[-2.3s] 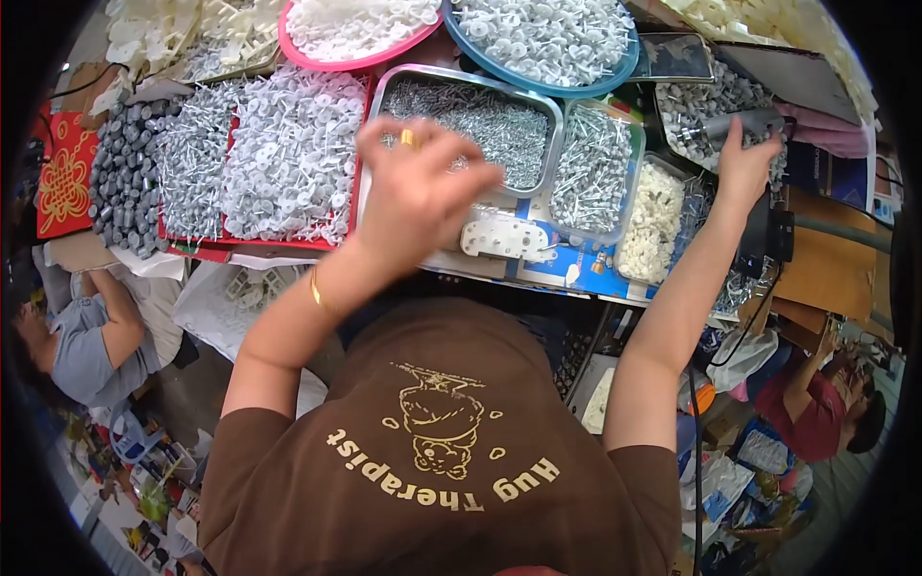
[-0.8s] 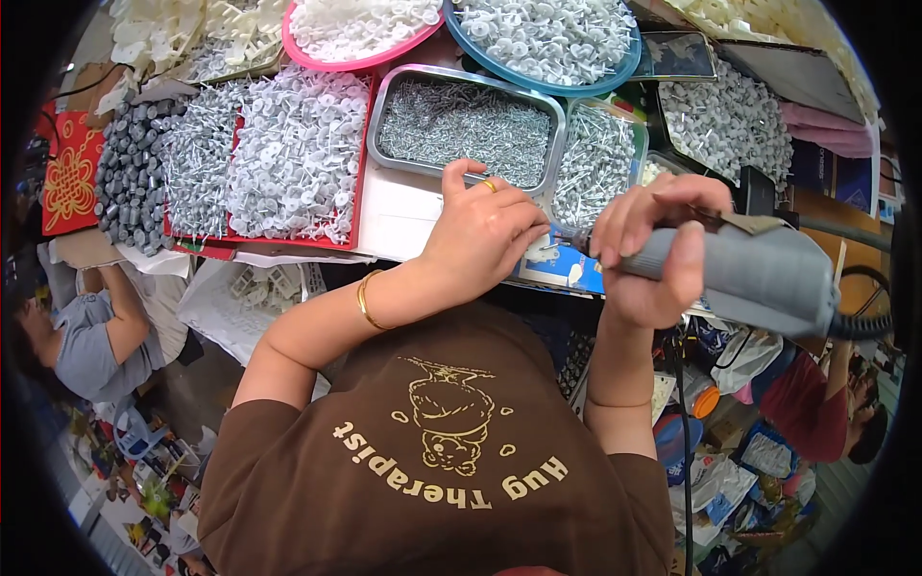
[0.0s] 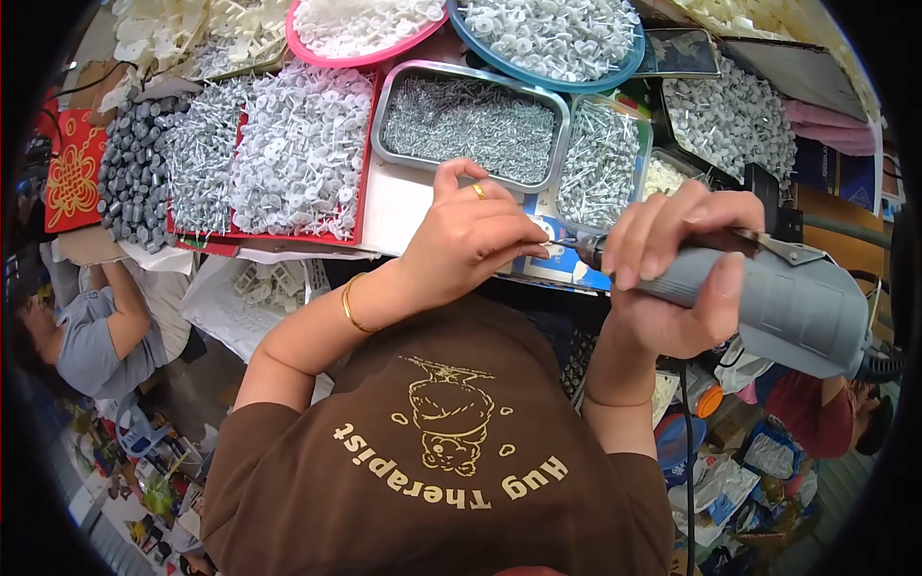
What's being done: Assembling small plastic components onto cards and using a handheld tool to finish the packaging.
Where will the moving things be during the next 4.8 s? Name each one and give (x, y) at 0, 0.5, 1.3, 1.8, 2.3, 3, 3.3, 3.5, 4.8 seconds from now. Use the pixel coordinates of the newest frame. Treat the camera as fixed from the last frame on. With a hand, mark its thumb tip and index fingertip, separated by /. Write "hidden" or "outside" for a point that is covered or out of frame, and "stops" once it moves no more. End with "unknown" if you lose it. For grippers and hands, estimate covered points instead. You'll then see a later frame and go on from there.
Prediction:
gray electric screwdriver: (749, 300) (718, 298) (682, 233) (651, 200) (673, 233) (684, 225) (677, 210) (702, 237) (565, 215)
left hand: (537, 251)/(538, 242) (547, 266)/(547, 250) (538, 258)/(547, 215) (498, 257)/(483, 219) (484, 254)/(488, 216) (477, 251)/(486, 216) (485, 243)/(483, 212) (497, 256)/(485, 220) (494, 246)/(479, 216)
right hand: (742, 261)/(697, 203) (655, 256)/(646, 220) (597, 191)/(596, 186) (548, 178)/(558, 169) (579, 198)/(576, 175) (631, 187)/(600, 169) (629, 172)/(607, 151) (668, 186)/(631, 150) (436, 230)/(459, 169)

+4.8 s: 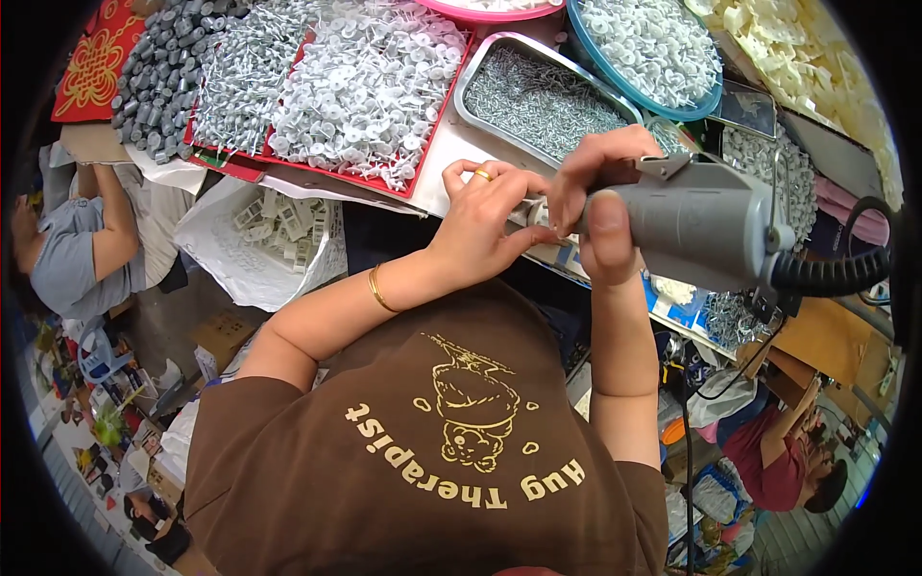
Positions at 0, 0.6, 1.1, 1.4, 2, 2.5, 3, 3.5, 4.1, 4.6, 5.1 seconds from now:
gray electric screwdriver: (684, 223) (740, 294) (718, 291) (708, 298) (682, 233) (826, 207) (783, 166) stops
white plastic gearbox assembly: (539, 215) (539, 215) (539, 215) (539, 215) (539, 215) (579, 233) (369, 203) hidden hidden hidden hidden
thin metal axle: hidden hidden hidden hidden hidden hidden hidden hidden hidden (653, 230) (634, 232)
left hand: (547, 234)/(544, 200) (549, 233)/(544, 201) (550, 238)/(551, 200) (548, 236)/(549, 200) (550, 239)/(547, 200) (546, 233)/(567, 201) (331, 190)/(368, 157) (299, 140)/(299, 131) outside (512, 206)/(522, 199) (540, 228)/(554, 221)
right hand: (569, 202)/(576, 150) (696, 251)/(672, 209) (656, 251)/(640, 224) (604, 252)/(608, 215) (558, 202)/(576, 174) (827, 176)/(814, 172) (774, 225)/(765, 227) (730, 249)/(735, 243) (745, 269)/(760, 256) (672, 228)/(669, 208) (633, 226)/(626, 207)

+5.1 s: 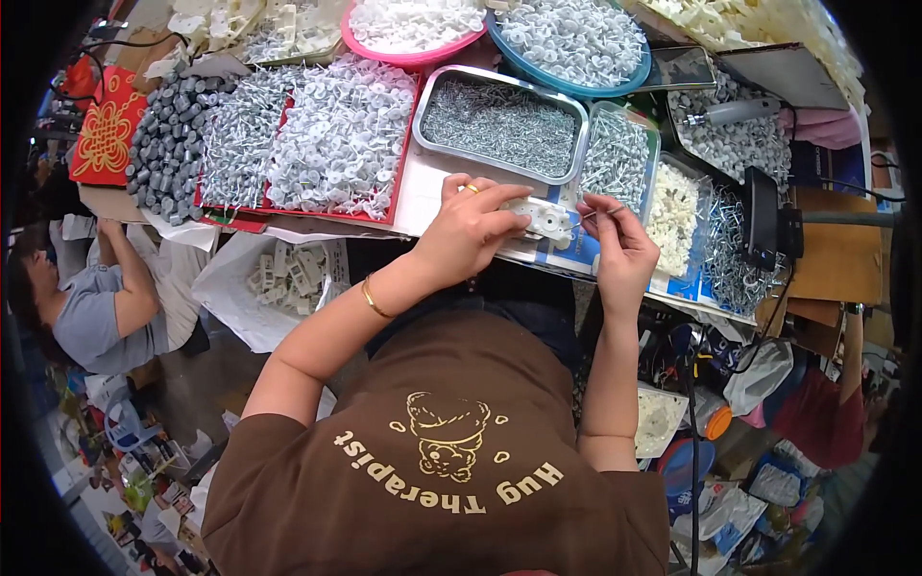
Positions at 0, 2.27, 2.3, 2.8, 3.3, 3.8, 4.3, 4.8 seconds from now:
thin metal axle: (601, 213) (535, 236) stops
white gear on metal shaft: hidden (341, 104) (348, 105) (520, 191) (537, 205) hidden hidden hidden
small white gear with pin: hidden hidden hidden hidden hidden hidden (604, 65) (591, 142)
left hand: (515, 234)/(525, 223) (337, 106)/(337, 96) (341, 107)/(343, 98) (499, 196)/(507, 185) (525, 217)/(527, 212) (532, 222)/(530, 220) (516, 211)/(524, 203) (393, 48)/(379, 46)
right hand: (603, 211)/(592, 195) (561, 222)/(564, 209) (559, 224)/(564, 211) (555, 227)/(563, 201) (549, 227)/(548, 205) (609, 99)/(615, 95) (606, 69)/(608, 72) (601, 144)/(601, 136)

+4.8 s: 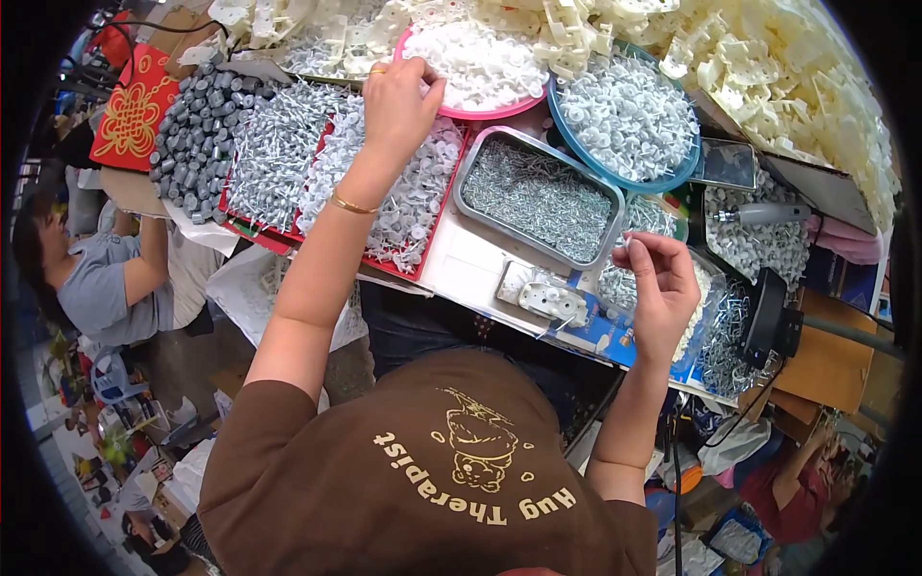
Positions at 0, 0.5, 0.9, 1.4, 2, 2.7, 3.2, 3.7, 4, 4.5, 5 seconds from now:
small white gear with pin: (624, 242) (613, 249) (574, 254) (556, 294) hidden hidden hidden hidden hidden hidden hidden
small white plastic gear: hidden (466, 100) (549, 250) (553, 293) hidden hidden hidden hidden hidden hidden hidden
small white plastic gear: hidden hidden hidden hidden hidden hidden hidden hidden (442, 132) (548, 257) (546, 275)
left hand: (445, 88)/(431, 82) (474, 115)/(472, 109) (531, 238)/(542, 237) (539, 292)/(538, 283) (552, 301)/(550, 288) (341, 64)/(326, 63) (325, 63)/(318, 61) (319, 54)/(313, 47) (427, 136)/(432, 123) (539, 263)/(544, 249) (524, 319)/(532, 310)
right hand: (633, 247)/(634, 237) (626, 248)/(625, 243) (583, 250)/(585, 248) (575, 198)/(581, 195) (572, 210)/(578, 198) (604, 252)/(607, 244) (607, 257)/(609, 251) (612, 271)/(616, 263) (603, 262)/(604, 253) (569, 263)/(566, 252) (551, 306)/(549, 284)

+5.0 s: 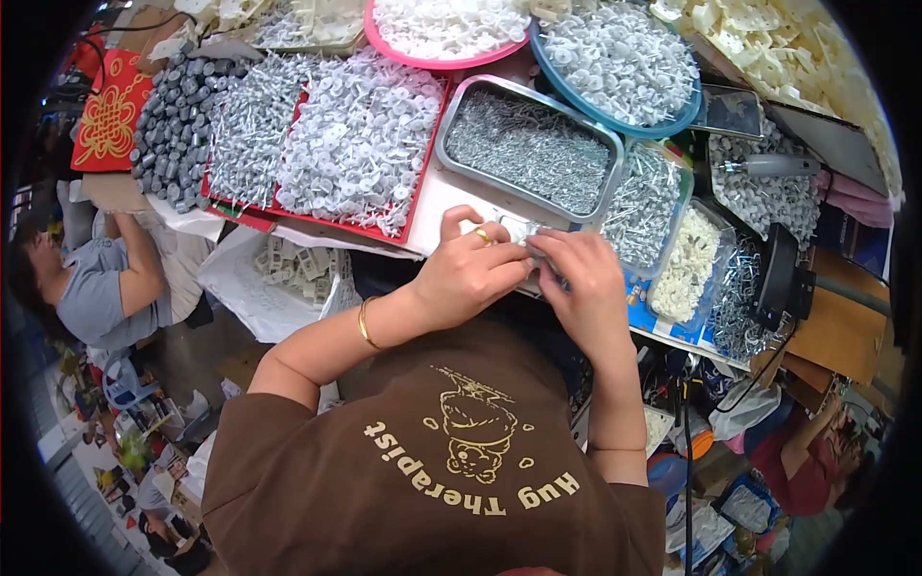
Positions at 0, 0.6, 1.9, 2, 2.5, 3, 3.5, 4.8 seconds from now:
small white plastic gear: (539, 227) (538, 249) hidden hidden hidden hidden hidden hidden
small cream plastic piece: hidden hidden (641, 275) (645, 279) (559, 279) (554, 260) (545, 260) hidden
left hand: (520, 278)/(527, 267) (403, 179)/(407, 162) (242, 131)/(238, 125) (241, 140)/(235, 130) (241, 124)/(242, 114) (504, 247)/(517, 241) (498, 252)/(508, 254) (200, 133)/(187, 133)
right hand: (548, 262)/(544, 238) (577, 258)/(585, 221) (643, 269)/(652, 265) (649, 277)/(657, 275) (570, 287)/(577, 283) (553, 263)/(561, 255) (545, 266)/(553, 258) (725, 104)/(736, 86)

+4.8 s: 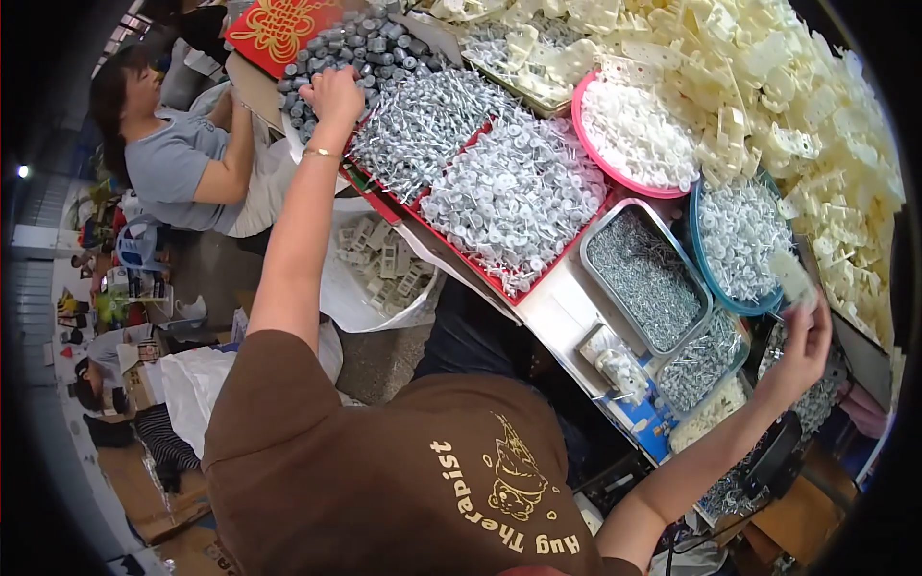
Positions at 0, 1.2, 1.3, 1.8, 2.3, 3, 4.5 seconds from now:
white perforated plastic gearbox cover: (792, 279) (697, 395) (677, 398) (653, 400) (616, 369) stops
left hand: (358, 92)/(346, 84) (623, 395)/(652, 376) (623, 394)/(653, 374) (599, 379)/(633, 344) (585, 364)/(598, 347) (600, 380)/(621, 357) (600, 382)/(624, 353)
right hand: (800, 302)/(814, 289) (687, 389)/(685, 375) (666, 389)/(670, 385) (651, 404)/(675, 388) (611, 384)/(636, 359) (622, 397)/(648, 370) (627, 395)/(648, 367)

